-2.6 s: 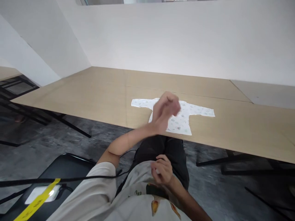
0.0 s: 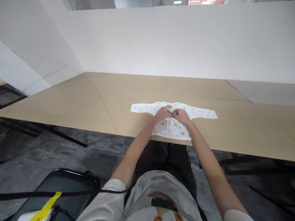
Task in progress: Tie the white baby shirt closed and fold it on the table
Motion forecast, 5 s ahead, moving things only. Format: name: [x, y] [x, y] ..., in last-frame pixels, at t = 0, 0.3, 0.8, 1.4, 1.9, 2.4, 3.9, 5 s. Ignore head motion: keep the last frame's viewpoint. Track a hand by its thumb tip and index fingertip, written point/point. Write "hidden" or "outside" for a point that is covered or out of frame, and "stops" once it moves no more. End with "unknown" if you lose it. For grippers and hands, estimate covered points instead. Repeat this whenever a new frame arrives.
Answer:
left hand: [170, 114]/[173, 108] [172, 112]/[173, 107] [173, 110]/[173, 107] [174, 116]/[174, 111] [171, 124]/[177, 115] [172, 122]/[177, 113] [171, 106]/[172, 105] [170, 107]/[171, 104]
right hand: [174, 115]/[172, 115] [174, 113]/[173, 113] [175, 112]/[173, 110] [172, 121]/[174, 123] [173, 123]/[176, 124] [173, 121]/[176, 122] [173, 107]/[173, 106] [173, 109]/[171, 104]

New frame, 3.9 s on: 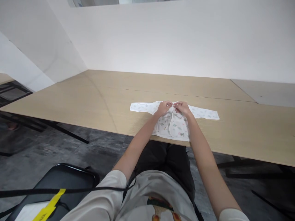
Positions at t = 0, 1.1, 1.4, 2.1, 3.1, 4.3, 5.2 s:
left hand: [172, 106]/[173, 105] [171, 106]/[172, 103] [170, 107]/[173, 103] [172, 107]/[173, 105] [169, 107]/[172, 105] [172, 114]/[174, 113] [171, 113]/[173, 110]

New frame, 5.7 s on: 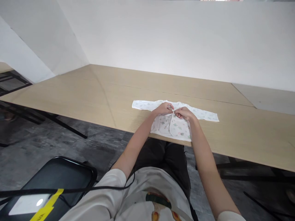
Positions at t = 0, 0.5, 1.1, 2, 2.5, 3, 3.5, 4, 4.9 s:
white patterned baby shirt: [172, 120] [172, 120] [172, 119] [172, 120] [173, 120] [172, 120] [172, 119] [173, 119] [171, 108]
left hand: [172, 113]/[173, 110] [171, 120]/[169, 121] [171, 122]/[172, 121] [171, 122]/[172, 122] [174, 120]/[173, 121] [173, 121]/[173, 120] [172, 122]/[173, 116] [172, 127]/[176, 119] [142, 87]/[141, 86]
right hand: [173, 114]/[176, 114] [171, 117]/[177, 122] [171, 121]/[175, 125] [174, 123]/[176, 124] [172, 123]/[174, 124] [172, 123]/[174, 124] [173, 122]/[176, 123] [171, 123]/[178, 125] unknown

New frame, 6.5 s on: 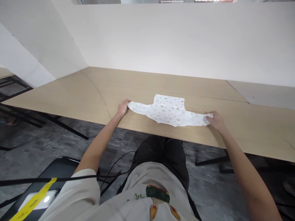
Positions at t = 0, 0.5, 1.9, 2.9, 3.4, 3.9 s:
left hand: [128, 101]/[131, 102] [133, 106]/[133, 104] [162, 115]/[165, 111] [152, 118]/[154, 117] [150, 111]/[156, 108] [147, 104]/[150, 102]
right hand: [207, 115]/[208, 114] [167, 107]/[166, 103] [147, 161]/[143, 161] [184, 123]/[180, 122] [193, 116]/[190, 109] [178, 106]/[176, 104]

